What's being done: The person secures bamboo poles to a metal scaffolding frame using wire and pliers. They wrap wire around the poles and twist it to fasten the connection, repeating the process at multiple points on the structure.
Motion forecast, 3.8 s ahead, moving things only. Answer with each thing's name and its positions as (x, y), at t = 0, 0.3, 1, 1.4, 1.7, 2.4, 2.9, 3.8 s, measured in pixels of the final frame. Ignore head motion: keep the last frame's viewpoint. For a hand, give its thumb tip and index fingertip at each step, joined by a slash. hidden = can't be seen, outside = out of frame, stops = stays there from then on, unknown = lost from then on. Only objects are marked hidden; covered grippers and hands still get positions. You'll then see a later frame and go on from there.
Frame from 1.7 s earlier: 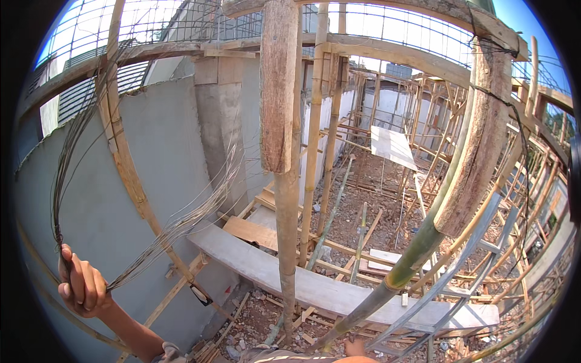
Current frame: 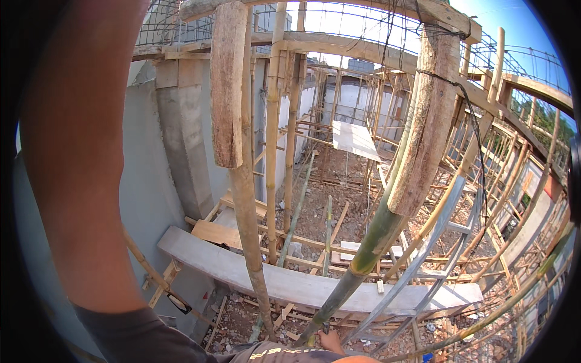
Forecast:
bundle of thin tie wires: hidden hidden (283, 78) (326, 83) (300, 100) hidden hidden hidden
dark metal pliers: (325, 329) (329, 331) (331, 336) (331, 333) (329, 339) (342, 341) (332, 338) (310, 353)
short length of tie wire: hidden hidden hidden hidden hidden (330, 336) (322, 320) (300, 335)
right hand: (319, 332)/(316, 335) (319, 337)/(318, 339) (323, 337)/(321, 340) (322, 337)/(323, 341) (322, 337)/(320, 341) (331, 340)/(328, 346) (323, 332)/(323, 328) (313, 360)/(312, 353)

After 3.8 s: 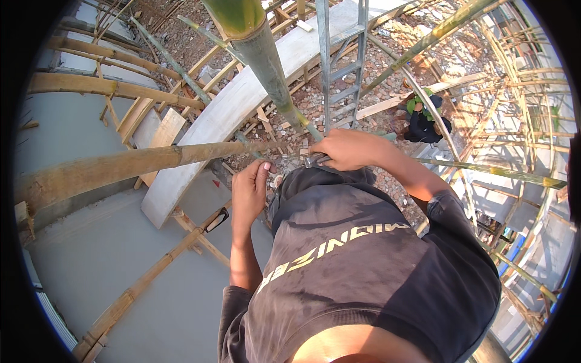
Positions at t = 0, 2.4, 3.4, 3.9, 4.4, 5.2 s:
dark metal pliers: (319, 159) (313, 180) (354, 157) (354, 155) (345, 161) (321, 143)
short length of tie wire: (289, 156) (286, 186) (319, 185) (312, 171) (302, 179) (305, 161)
left hand: (267, 162)/(271, 167) (270, 190)/(270, 196) (287, 198)/(286, 194) (278, 183)/(279, 175) (275, 197)/(273, 211) (293, 174)/(290, 161)
right hand: (329, 165)/(319, 156) (314, 187)/(312, 181) (355, 175)/(362, 183) (351, 173)/(356, 182) (348, 162)/(334, 159) (315, 165)/(322, 166)

